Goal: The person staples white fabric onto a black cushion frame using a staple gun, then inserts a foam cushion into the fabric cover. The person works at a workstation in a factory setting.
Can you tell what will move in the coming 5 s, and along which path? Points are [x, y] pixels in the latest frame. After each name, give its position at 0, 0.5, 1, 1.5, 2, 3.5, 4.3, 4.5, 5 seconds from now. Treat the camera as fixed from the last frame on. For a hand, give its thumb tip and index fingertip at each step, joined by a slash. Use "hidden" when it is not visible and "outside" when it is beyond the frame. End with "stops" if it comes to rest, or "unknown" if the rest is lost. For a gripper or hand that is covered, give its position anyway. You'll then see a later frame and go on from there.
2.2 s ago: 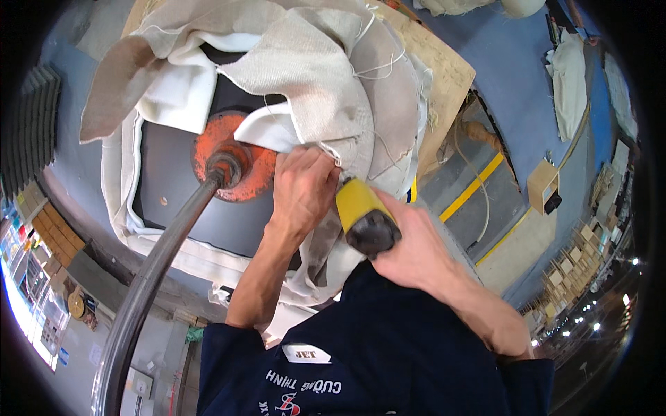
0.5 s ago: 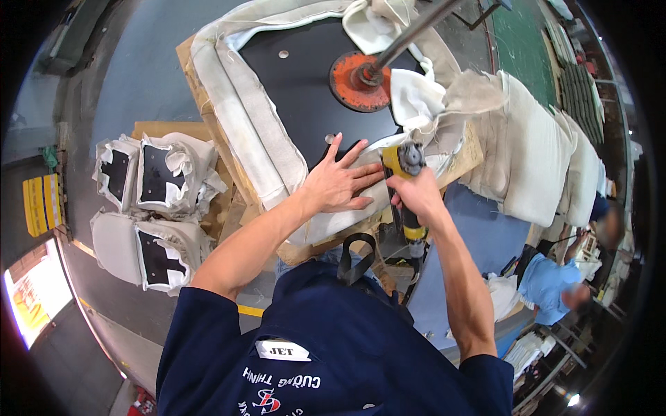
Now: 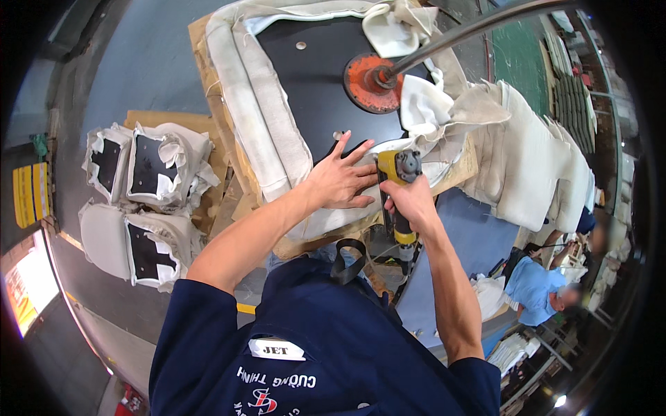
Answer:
yellow and black staple gun: [400, 177] [414, 234] [420, 262] [442, 233] [451, 241] stops
white fabric seat cushion with black base: [333, 104] [360, 97] [356, 81] [362, 73] [360, 78] [383, 85] [376, 81] [369, 80] [361, 88]
padded seat mold on wooden turntable: [234, 135] [344, 121] [346, 96] [332, 100] [354, 101] [359, 101] [344, 51] stops
left hand: [372, 200]/[379, 173] [335, 184]/[359, 160] [303, 168]/[300, 148] [316, 153]/[314, 126] [272, 118]/[268, 90] [275, 105]/[275, 76] [270, 125]/[264, 95] [285, 138]/[287, 111] [313, 114]/[313, 97]
right hand: [385, 183]/[385, 183] [404, 248]/[413, 218] [413, 263]/[423, 264] [427, 231]/[444, 233] [437, 202]/[460, 195] [394, 169]/[415, 156] [390, 170]/[415, 146] [389, 169]/[410, 144] [448, 154]/[444, 163]

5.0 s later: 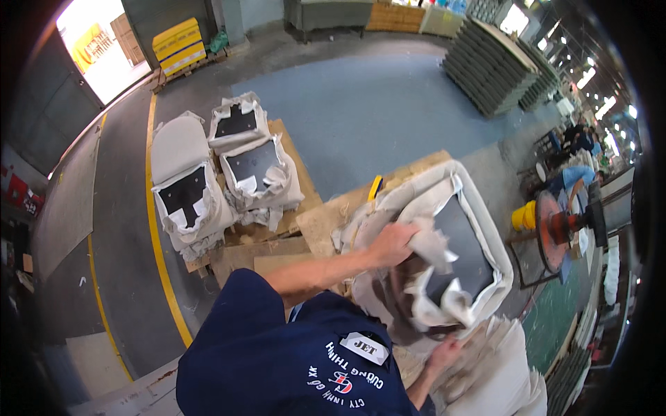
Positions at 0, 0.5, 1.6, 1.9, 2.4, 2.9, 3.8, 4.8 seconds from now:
white fabric seat cushion with black base: [442, 255] [488, 286] [419, 318] [416, 323] [414, 318] [410, 319] [405, 316] [259, 102]
left hand: [416, 244]/[423, 236] [420, 199]/[435, 185] [390, 233]/[383, 233] [432, 258]/[428, 234] [457, 357]/[469, 344] [375, 260]/[376, 236] [374, 260]/[358, 262] [193, 154]/[207, 155]
right hand: [453, 335]/[445, 340] [517, 377]/[527, 354] [458, 364]/[462, 358] [452, 354]/[460, 353] [450, 351]/[460, 349] [418, 384]/[411, 371] [423, 390]/[413, 379] [344, 107]/[356, 104]

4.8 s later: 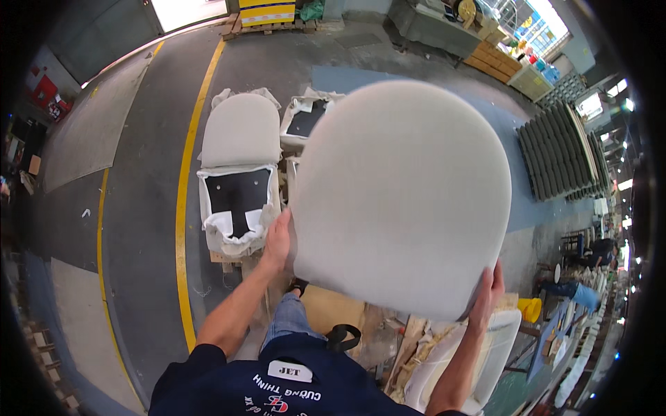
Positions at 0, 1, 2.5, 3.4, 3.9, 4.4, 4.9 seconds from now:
white fabric seat cushion with black base: [401, 198] [320, 124] stops
padded seat mold on wooden turntable: [463, 359] [463, 359] [463, 359] [453, 348] [451, 341] stops
left hand: [284, 212]/[299, 212] [417, 371]/[420, 370] outside [404, 412]/[427, 407] outside outside outside
right hand: [485, 272]/[489, 257] [307, 289]/[309, 278] [354, 371]/[362, 364] outside outside outside outside

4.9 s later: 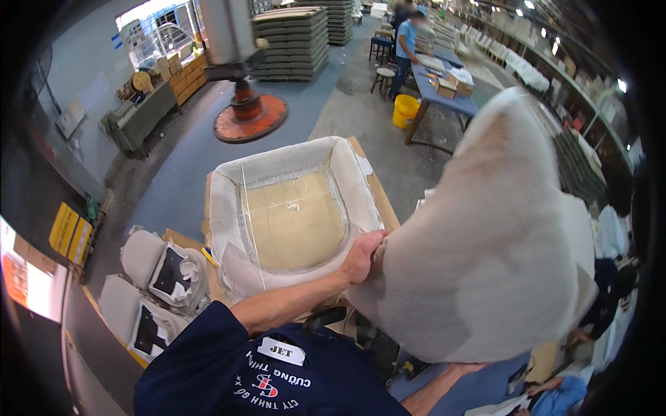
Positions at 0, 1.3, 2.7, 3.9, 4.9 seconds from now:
white fabric seat cushion with black base: [479, 255] [261, 204] [280, 206] [291, 210] [277, 208]
left hand: [381, 233]/[393, 242] [241, 207]/[240, 201] [247, 184]/[243, 181] [229, 206]/[231, 197] [197, 227]/[202, 232]
right hand: [495, 357]/[493, 336] [385, 208]/[388, 204] [364, 202]/[378, 199] [362, 212]/[378, 208] [348, 288]/[358, 280]

